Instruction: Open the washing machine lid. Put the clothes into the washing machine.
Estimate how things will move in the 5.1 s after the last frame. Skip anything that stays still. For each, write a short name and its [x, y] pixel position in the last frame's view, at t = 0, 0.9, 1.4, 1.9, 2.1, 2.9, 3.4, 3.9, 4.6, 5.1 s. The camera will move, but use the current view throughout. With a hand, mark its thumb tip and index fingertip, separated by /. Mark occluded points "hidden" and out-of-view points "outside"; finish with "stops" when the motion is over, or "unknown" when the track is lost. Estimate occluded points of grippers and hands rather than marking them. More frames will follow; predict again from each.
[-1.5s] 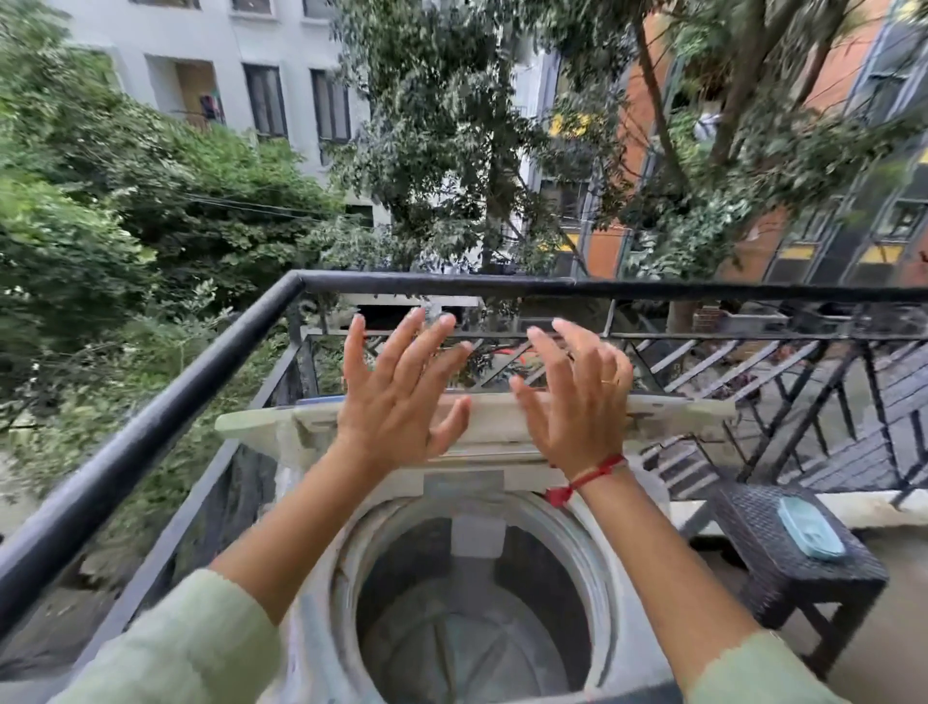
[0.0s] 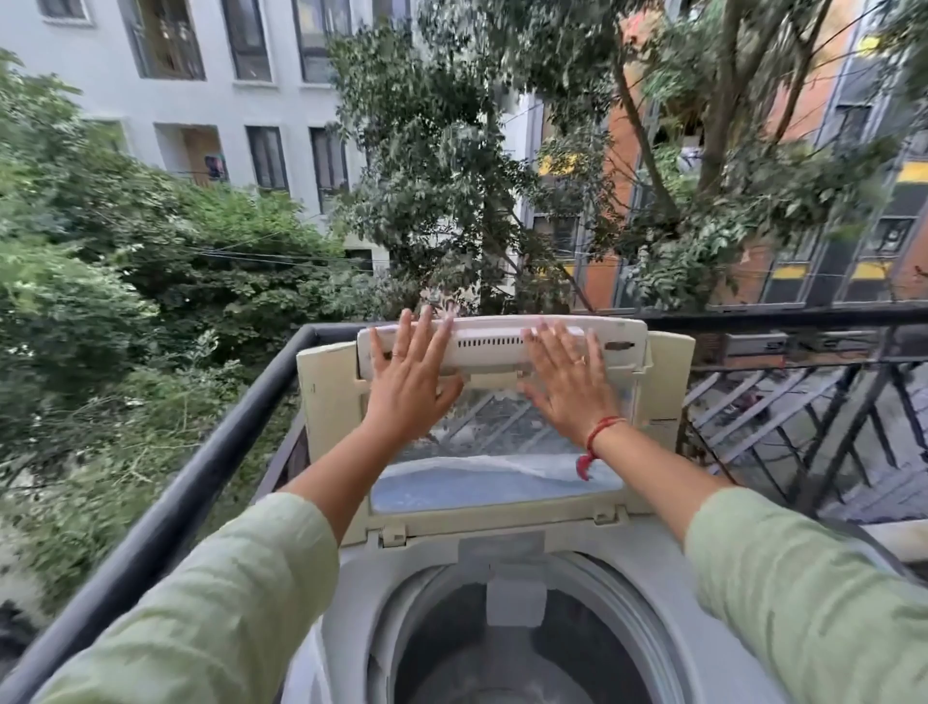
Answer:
cream washing machine lid with window: [493, 428] [499, 423] [466, 421] stops
plain dark garment: outside outside outside outside outside outside outside outside [766, 578] [616, 683]
left hand: [464, 375]/[444, 316] [456, 431]/[445, 392] [638, 659]/[622, 596] outside outside outside outside outside [576, 578]/[557, 532] [512, 653]/[507, 583]
right hand: [522, 373]/[533, 321] [567, 393]/[570, 350] [803, 627]/[821, 575] outside outside outside outside outside [780, 534]/[739, 472] [666, 595]/[685, 533]

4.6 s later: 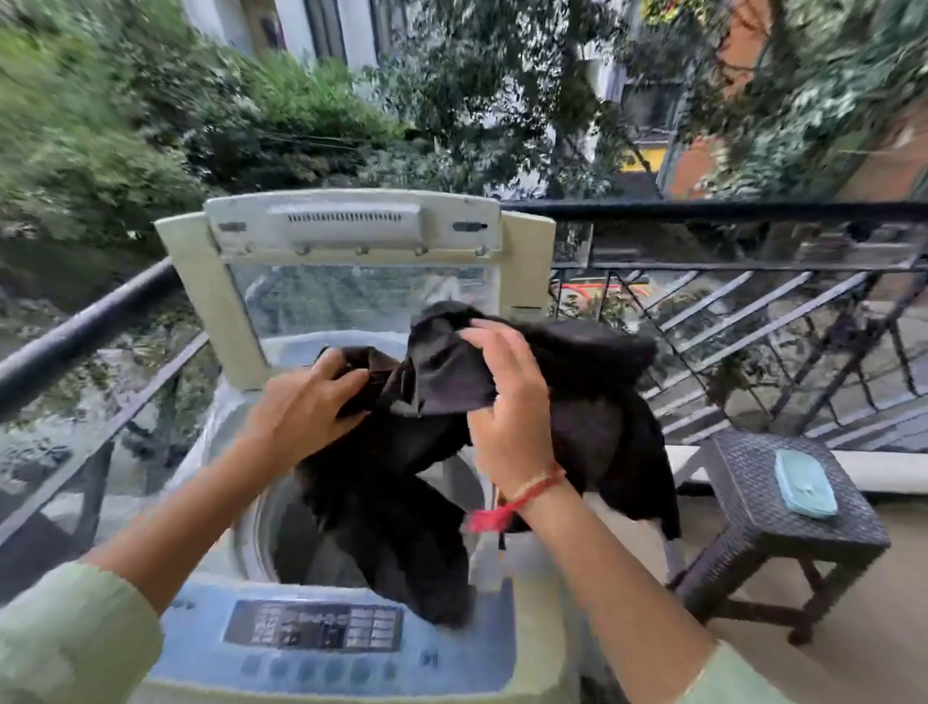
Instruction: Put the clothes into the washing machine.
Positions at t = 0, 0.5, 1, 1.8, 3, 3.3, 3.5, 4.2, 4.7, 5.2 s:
plain dark garment: [457, 428] [422, 517] [393, 493] [393, 513] stops
gray-beige patterned sheet: [667, 697] [667, 697] [667, 697] [667, 697] [670, 662] [715, 635] [750, 610] [670, 545] [639, 508] [583, 457]
left hand: [355, 420]/[350, 384] [337, 475]/[359, 429] [305, 412]/[312, 387] [564, 521]/[573, 483] [625, 620]/[627, 616] [655, 535]/[668, 524] [663, 466]/[661, 457] [482, 361]/[480, 349] [458, 401]/[450, 399] [556, 398]/[542, 364]
right hand: [471, 394]/[453, 338] [494, 456]/[539, 412] [336, 537]/[313, 515] [713, 550]/[721, 533] outside [856, 630]/[851, 644] outside [923, 405]/[898, 421] [785, 348]/[776, 373] [623, 278]/[628, 230]

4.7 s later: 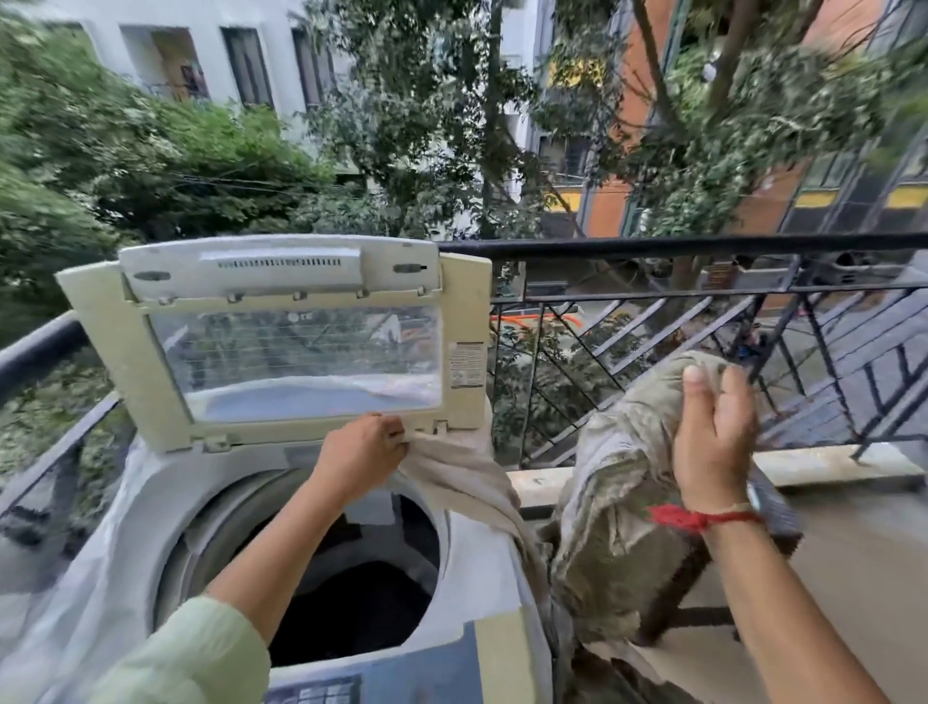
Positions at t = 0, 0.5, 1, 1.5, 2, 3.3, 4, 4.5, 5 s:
gray-beige patterned sheet: [587, 530] [534, 485] [421, 482] [319, 455] [450, 535] [489, 593] [343, 474] [402, 588] [512, 650]
left hand: [404, 441]/[395, 441] [500, 430]/[485, 397] [312, 467]/[301, 399] [131, 473]/[71, 452] [408, 574]/[421, 478] [464, 589]/[464, 518] [280, 439]/[301, 391] [304, 508]/[296, 463] [538, 569]/[533, 553]
right hand: [693, 366]/[689, 389] [551, 312]/[551, 269] [497, 511]/[491, 477] [320, 454]/[300, 443] [526, 516]/[497, 467] [547, 602]/[530, 554] [460, 426]/[445, 379] [456, 532]/[445, 476] [556, 642]/[563, 640]

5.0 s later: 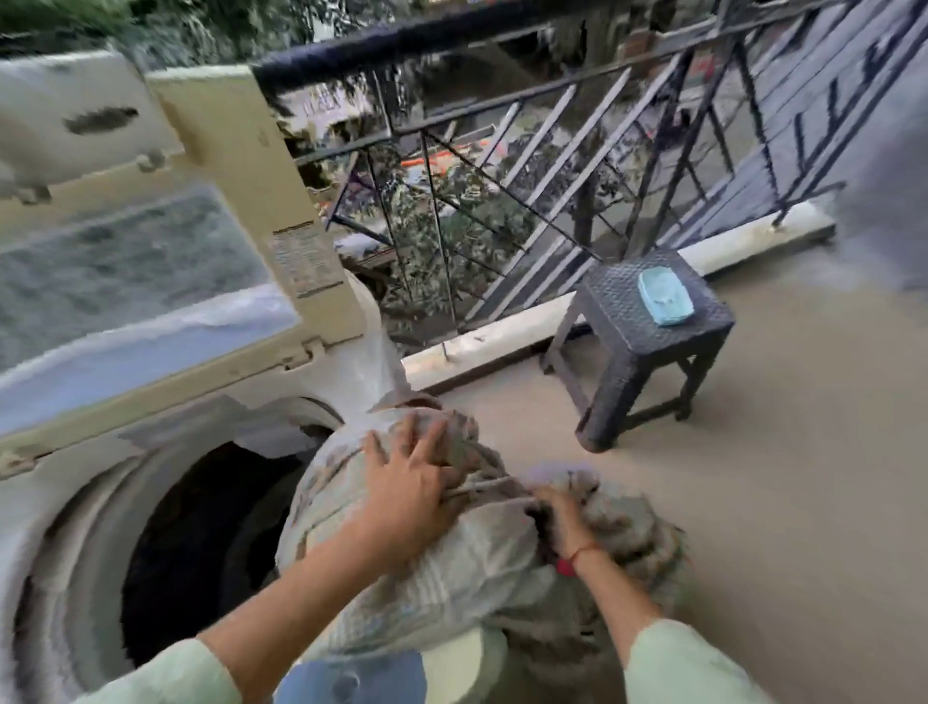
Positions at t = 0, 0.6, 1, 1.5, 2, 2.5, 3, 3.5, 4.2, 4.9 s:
gray-beige patterned sheet: [464, 559] outside [326, 524] [430, 540] outside [175, 651] [364, 607] outside [300, 619] [80, 579]
left hand: [468, 486]/[462, 463] outside [190, 613]/[197, 584] [461, 502]/[464, 452] outside [134, 579]/[127, 490] [369, 500]/[386, 463] outside [305, 493]/[286, 409] outside
right hand: [512, 522]/[520, 514] [40, 364]/outside [252, 578]/[250, 537] [564, 510]/[544, 461] [251, 353]/[111, 216] [218, 552]/[204, 495] [485, 499]/[475, 486] outside [392, 458]/[440, 418] [114, 497]/[107, 495]

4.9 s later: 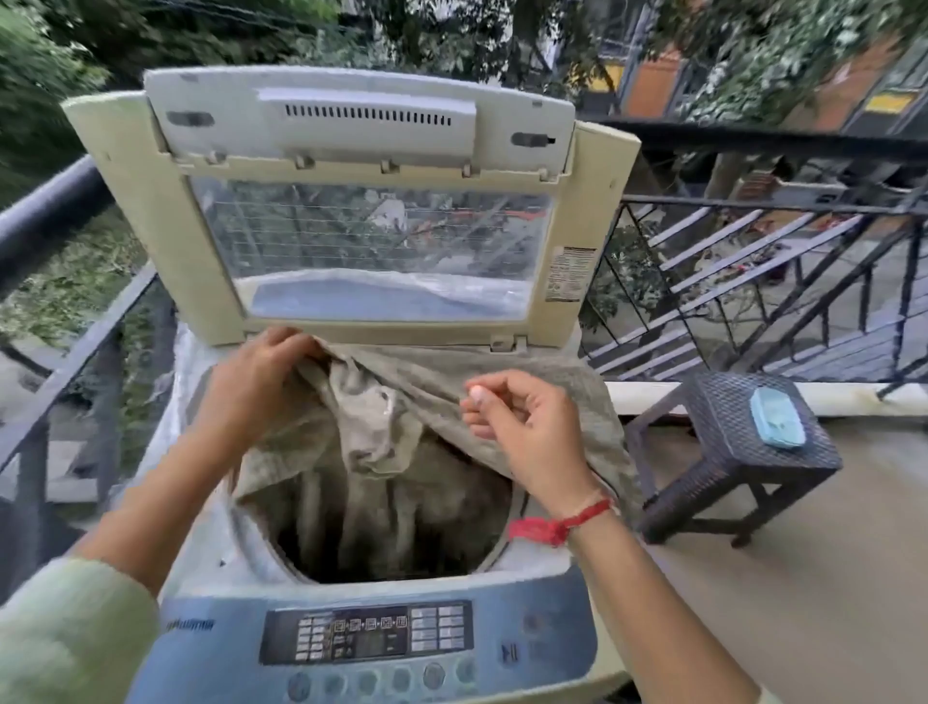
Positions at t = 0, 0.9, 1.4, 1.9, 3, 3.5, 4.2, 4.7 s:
gray-beige patterned sheet: [406, 443] [445, 477] [378, 504] [395, 510] [400, 518] [402, 507] stops
left hand: [298, 387]/[310, 355] [461, 436]/[476, 411] [303, 521]/[325, 506] [360, 538]/[369, 456] [385, 495]/[383, 486] [604, 446]/[598, 425] [688, 579]/[676, 564] [671, 587]/[658, 571]
right hand: [464, 394]/[456, 390] [554, 453]/[535, 393] [424, 542]/[432, 522] [445, 538]/[437, 468] [436, 485]/[448, 466] [691, 496]/[696, 466] [820, 658]/[808, 632] [765, 664]/[747, 632]

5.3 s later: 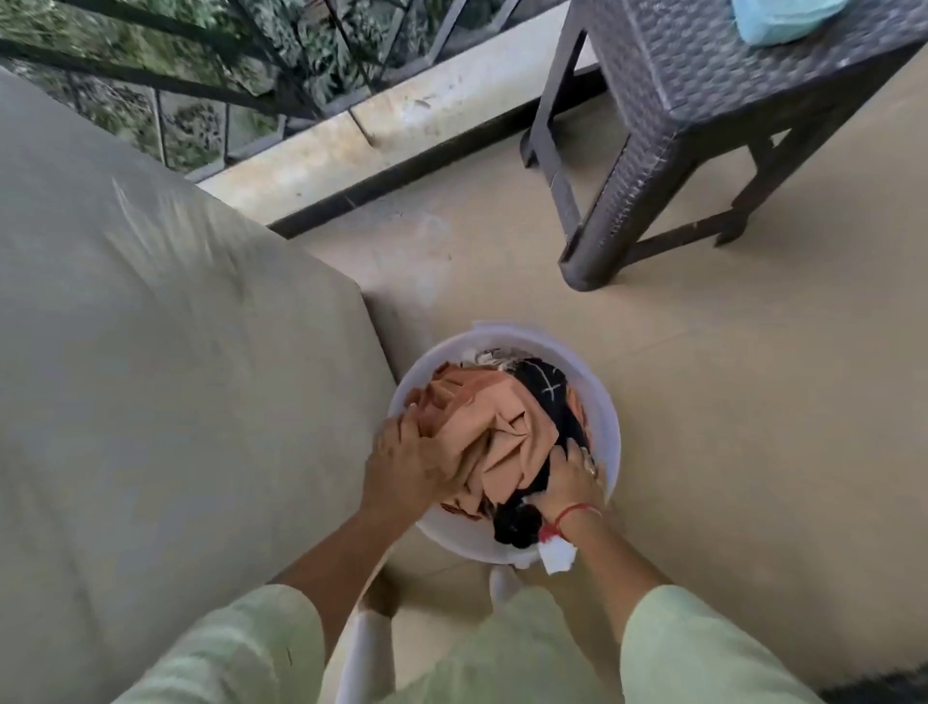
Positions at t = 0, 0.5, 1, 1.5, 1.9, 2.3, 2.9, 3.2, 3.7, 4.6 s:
black printed T-shirt: [544, 450] [562, 436] outside hidden hidden hidden outside hidden outside outside
peach garment: [481, 433] [462, 447] [410, 630] stops
left hand: [470, 448]/[424, 416] [454, 483]/[417, 424] outside/[631, 398] unknown
right hand: [528, 493]/[554, 450] [619, 475]/[599, 435] unknown

